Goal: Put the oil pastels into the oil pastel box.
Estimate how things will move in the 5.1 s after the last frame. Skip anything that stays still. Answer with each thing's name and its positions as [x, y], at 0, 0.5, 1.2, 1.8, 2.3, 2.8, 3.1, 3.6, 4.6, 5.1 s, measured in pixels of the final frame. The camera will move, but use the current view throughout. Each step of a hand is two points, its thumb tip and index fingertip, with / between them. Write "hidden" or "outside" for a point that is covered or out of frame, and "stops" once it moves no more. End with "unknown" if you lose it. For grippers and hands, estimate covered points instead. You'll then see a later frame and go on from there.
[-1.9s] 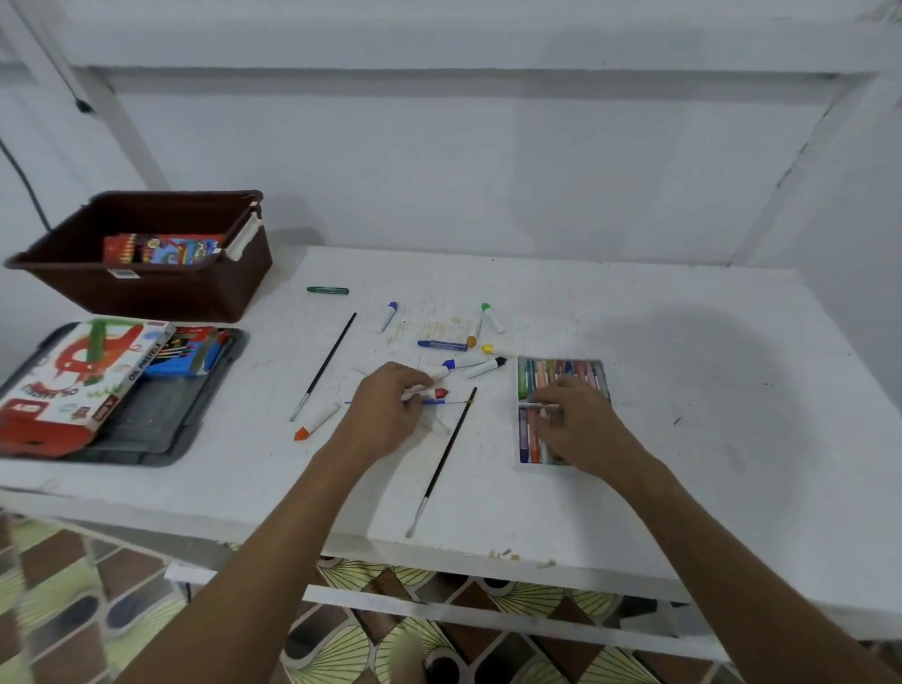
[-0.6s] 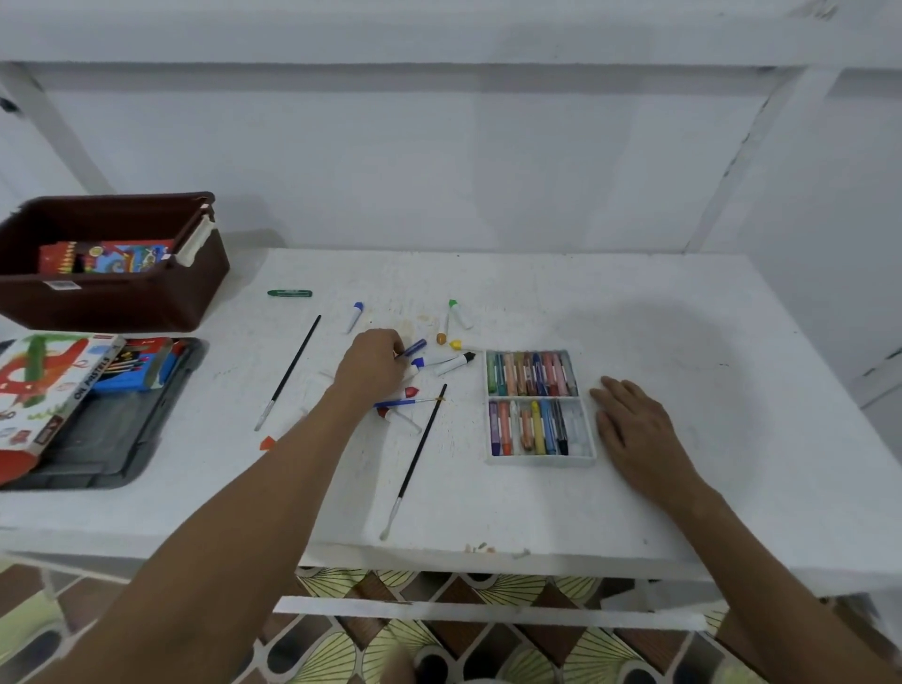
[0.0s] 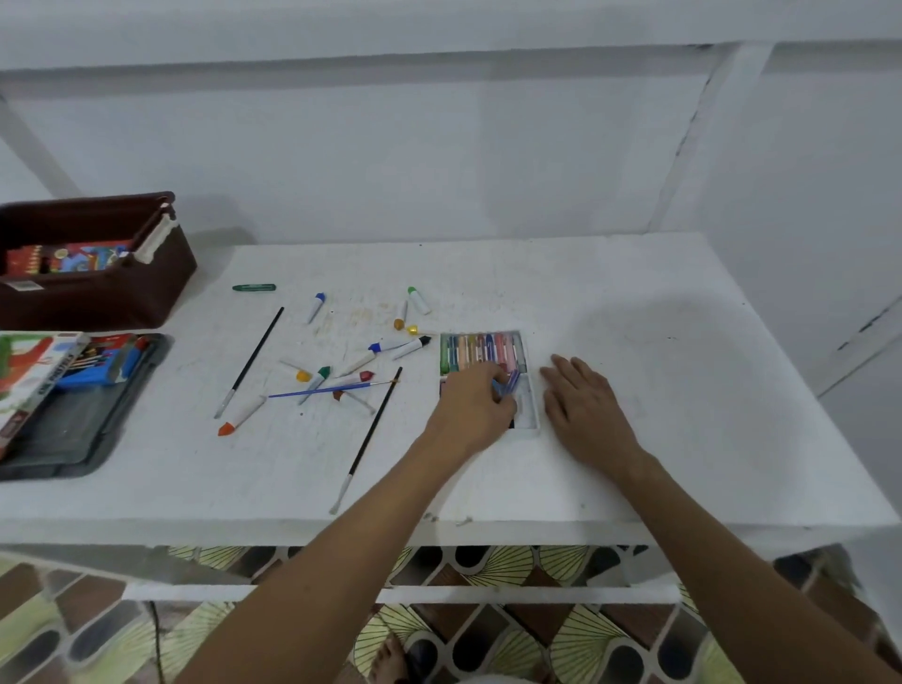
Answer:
blue oil pastel: [510, 382] [520, 398] [520, 400] [523, 400] [523, 400] [523, 400] [523, 400] [603, 393] hidden hidden
white tray of oil pastels: [488, 379] [488, 379] [488, 379] [488, 379] [488, 379] [488, 379] [495, 376] [563, 374] [551, 365] [556, 365]
left hand: [509, 392]/[506, 379] [528, 400]/[521, 413] [529, 403]/[516, 391] [517, 406]/[508, 383] [512, 406]/[504, 375] [471, 372]/[459, 356] [460, 382]/[450, 392] [512, 372]/[513, 370] [471, 374]/[465, 362] [214, 379]/[218, 370]
right hand: [549, 393]/[545, 366] [545, 398]/[538, 366] [544, 399]/[538, 364] [540, 399]/[538, 367] [542, 399]/[532, 365] [534, 398]/[543, 370] [540, 389]/[546, 387] [607, 388]/[612, 371] [542, 378]/[546, 350] [296, 367]/[295, 352]

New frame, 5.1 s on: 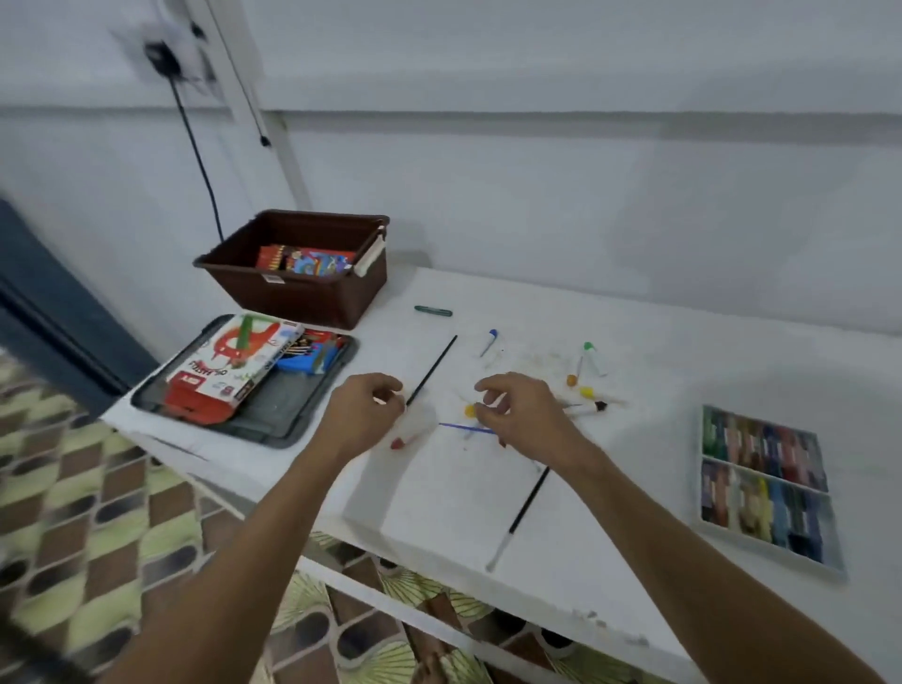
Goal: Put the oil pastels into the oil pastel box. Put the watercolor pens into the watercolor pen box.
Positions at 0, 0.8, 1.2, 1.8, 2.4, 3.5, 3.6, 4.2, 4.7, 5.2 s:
red and white oil pastel box: [233, 365] [221, 354] [266, 347] [549, 362] [569, 435] [555, 465] [551, 465] [566, 467] stops
clear plastic tray: hidden [236, 382] [236, 382] [236, 382] [236, 382] [236, 382] [236, 382] [236, 382] [228, 382] [259, 387]
black paintbrush: [527, 503] [527, 503] [527, 503] [527, 503] [527, 503] [494, 412] stops
blue paintbrush: [476, 429] [476, 429] [476, 429] [476, 429] [476, 429] [481, 373] stops
dark green-capped paint tube: [480, 419] [480, 419] [480, 419] hidden hidden [460, 387] stops
brown-capped paint tube: [512, 448] [512, 448] [512, 448] [512, 448] hidden [478, 385] [476, 386] [473, 389] stops
left hand: [400, 396]/[403, 387] [198, 352]/[186, 354] [246, 345]/[235, 351] [508, 364]/[516, 342] [528, 372]/[544, 383] [479, 409]/[485, 394] [475, 405]/[481, 385] [351, 373]/[354, 360] [201, 376]/[180, 362] [250, 387]/[256, 376]
right hand: [476, 404]/[475, 389] [240, 375]/[244, 363] [301, 364]/[308, 348] [578, 428]/[608, 362] [590, 505]/[594, 383] [564, 538]/[571, 420] [556, 537]/[562, 420] [402, 409]/[403, 369] [272, 388]/[297, 373] [363, 383]/[381, 368]

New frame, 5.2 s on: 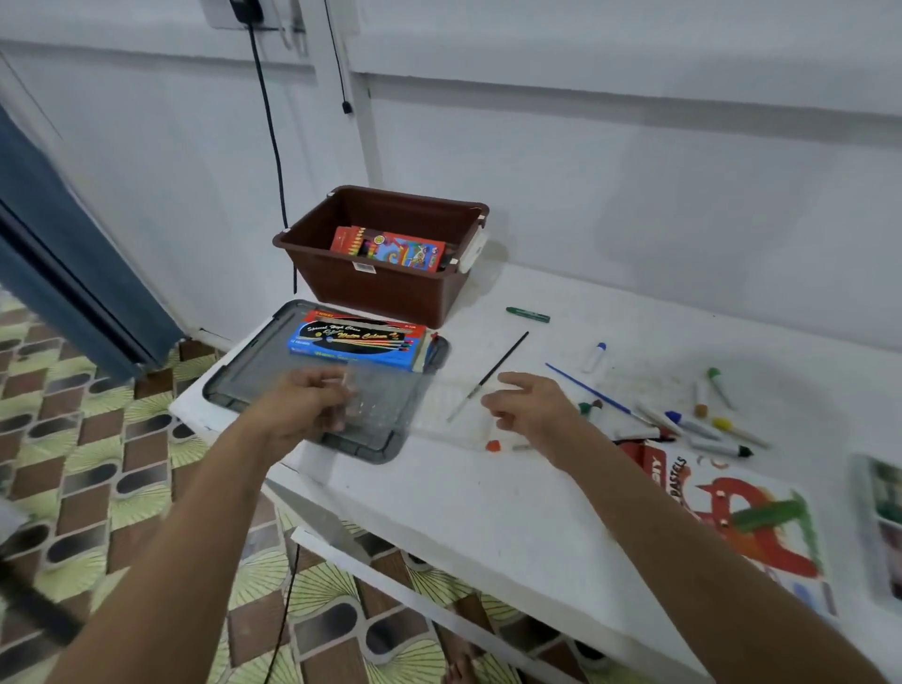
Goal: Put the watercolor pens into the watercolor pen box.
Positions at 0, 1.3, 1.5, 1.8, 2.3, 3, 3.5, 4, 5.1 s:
clear plastic tray: [378, 401] [491, 498] [486, 507] [494, 503] [506, 488] [491, 483] stops
orange-capped paint tube: [509, 446] [509, 446] [509, 446] [509, 446] [509, 446] [571, 439] [470, 454] [457, 466] [460, 466]
amber-capped paint tube: [547, 400] [547, 400] [547, 400] [547, 400] [547, 400] [546, 396] [445, 439] [451, 451] [449, 457]
left hand: [355, 394]/[359, 382] [413, 460]/[452, 434] [442, 459]/[443, 427] [445, 451]/[447, 430] [467, 433]/[465, 414] [532, 398]/[532, 398] [441, 447]/[434, 452] [452, 451]/[444, 453] [449, 454]/[458, 443]
right hand: [482, 400]/[494, 382] [573, 515]/[584, 483] [568, 512]/[584, 477] [576, 496]/[583, 475] [585, 473]/[603, 461] [576, 440]/[581, 428] [465, 445]/[490, 433] [461, 451]/[468, 439] [458, 468]/[462, 442]

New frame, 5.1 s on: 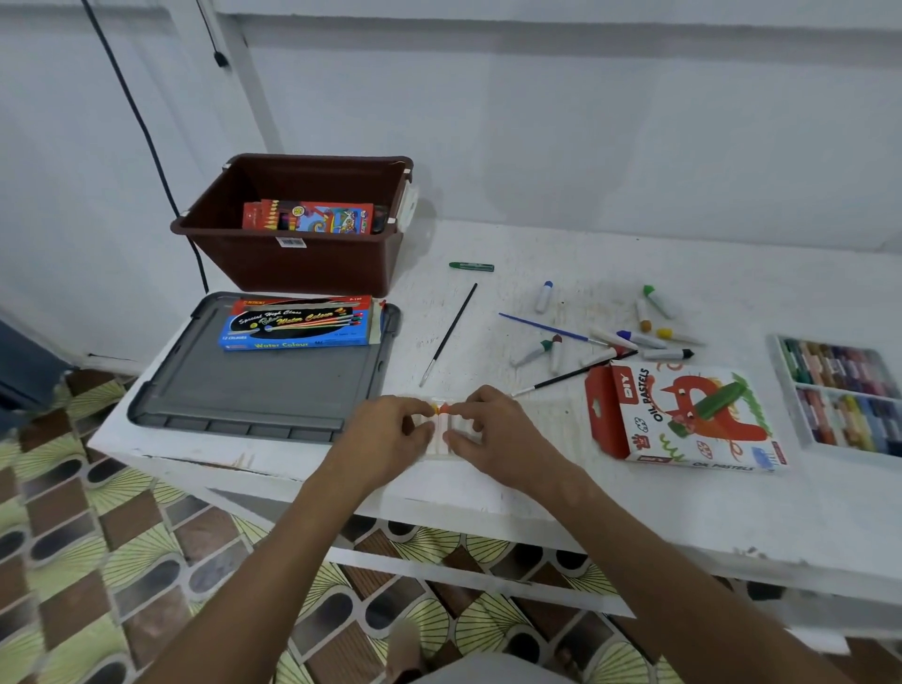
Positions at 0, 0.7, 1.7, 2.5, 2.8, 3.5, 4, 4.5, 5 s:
dark green-capped paint tube: [533, 354] [537, 349] [452, 399] [455, 419] stops
brown-capped paint tube: [555, 353] [557, 347] [488, 382] [469, 419] stops
left hand: [431, 418]/[435, 406] [536, 346]/[522, 332] [462, 402]/[447, 387] [460, 412]/[462, 404] [458, 421]/[459, 407] [461, 418]/[465, 392] [461, 419]/[464, 394] [455, 407]/[460, 394] [536, 311]/[527, 297]
right hand: [443, 429]/[440, 403] [551, 350]/[571, 342] [493, 396]/[498, 383] [472, 430]/[465, 396] [467, 430]/[458, 390] [467, 433]/[459, 392] [466, 430]/[462, 409] [469, 427]/[469, 399] [609, 347]/[607, 329]

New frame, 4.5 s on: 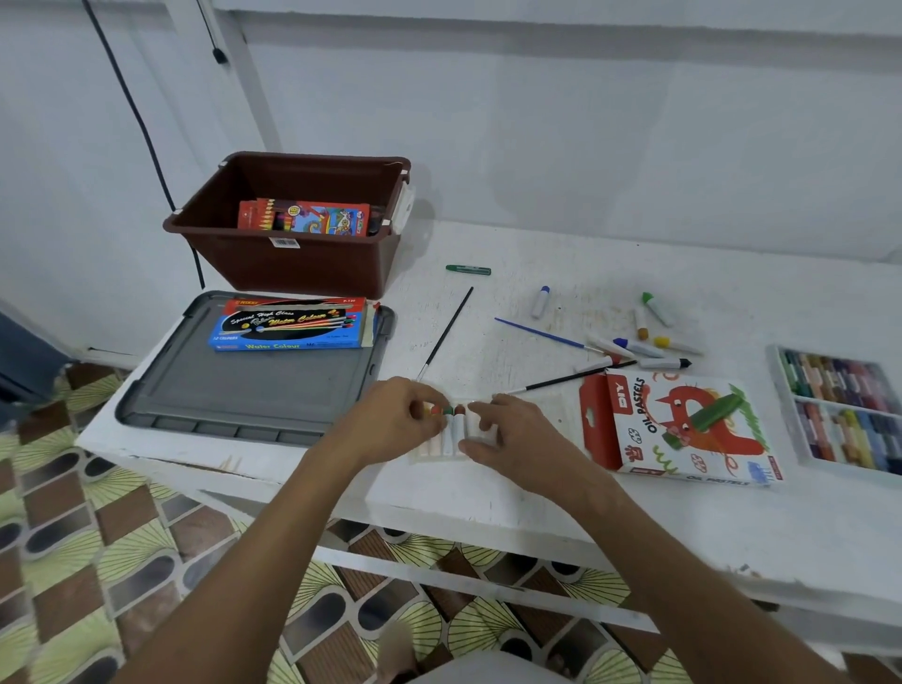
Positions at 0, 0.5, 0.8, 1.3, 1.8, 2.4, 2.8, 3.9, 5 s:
blue-capped paint tube: [540, 300] [540, 300] [544, 293] [525, 314] [475, 418] [474, 421] [470, 424] [469, 423] hidden
red-capped paint tube: [603, 350] [603, 350] [603, 357] [576, 358] [491, 425] [496, 429] [485, 430] [479, 425] hidden
left hand: [445, 413]/[451, 400] [530, 317]/[523, 303] [553, 301]/[544, 285] [526, 318]/[512, 302] [481, 419]/[471, 416] [480, 419]/[471, 419] [475, 425]/[475, 410] [474, 432]/[473, 408] [631, 346]/[625, 332]
right hand: [459, 435]/[461, 406] [604, 356]/[602, 337] [601, 361]/[597, 349] [579, 356]/[576, 351] [498, 422]/[478, 416] [505, 415]/[493, 405] [498, 436]/[486, 414] [477, 435]/[471, 398] [685, 364]/[676, 349]

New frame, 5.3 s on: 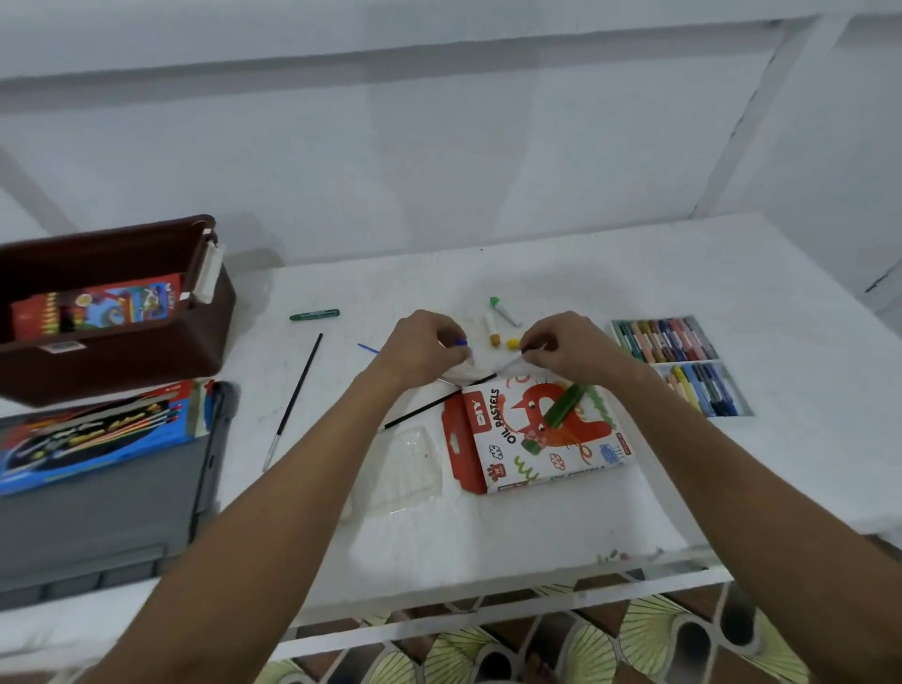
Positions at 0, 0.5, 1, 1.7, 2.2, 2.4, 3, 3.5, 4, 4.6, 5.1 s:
dark blue-capped paint tube: [459, 347] [344, 429] [347, 466] [354, 487] [355, 489] [354, 486] hidden hidden hidden hidden hidden
black-capped paint tube: [510, 360] [390, 440] [367, 466] [371, 481] [373, 481] [371, 481] [371, 484] [371, 484] [371, 484] hidden hidden
ochre-capped paint tube: [492, 330] [492, 330] [492, 330] [492, 330] [492, 330] [492, 330] [492, 330] [493, 333] [434, 337] [364, 461] [375, 480]
yellow-capped paint tube: [517, 344] [517, 344] [517, 344] [517, 344] [517, 344] [517, 344] [520, 343] [523, 342] [460, 363] [393, 464] [396, 472]
left hand: [467, 347]/[464, 340] [354, 416]/[340, 409] [354, 445]/[345, 426] [347, 472]/[354, 462] [358, 484]/[358, 470] [362, 486]/[359, 461] [416, 376]/[417, 355] [475, 324]/[502, 314] [429, 335]/[424, 336] [380, 456]/[371, 441] [380, 468]/[376, 458]
right hand: [525, 354]/[520, 347] [380, 431]/[381, 417] [355, 451]/[365, 449] [370, 485]/[359, 461] [370, 495]/[368, 465] [370, 492]/[359, 456] [478, 383]/[472, 362] [525, 341]/[521, 323] [456, 372]/[454, 353] [382, 466]/[392, 442] [400, 460]/[394, 444]

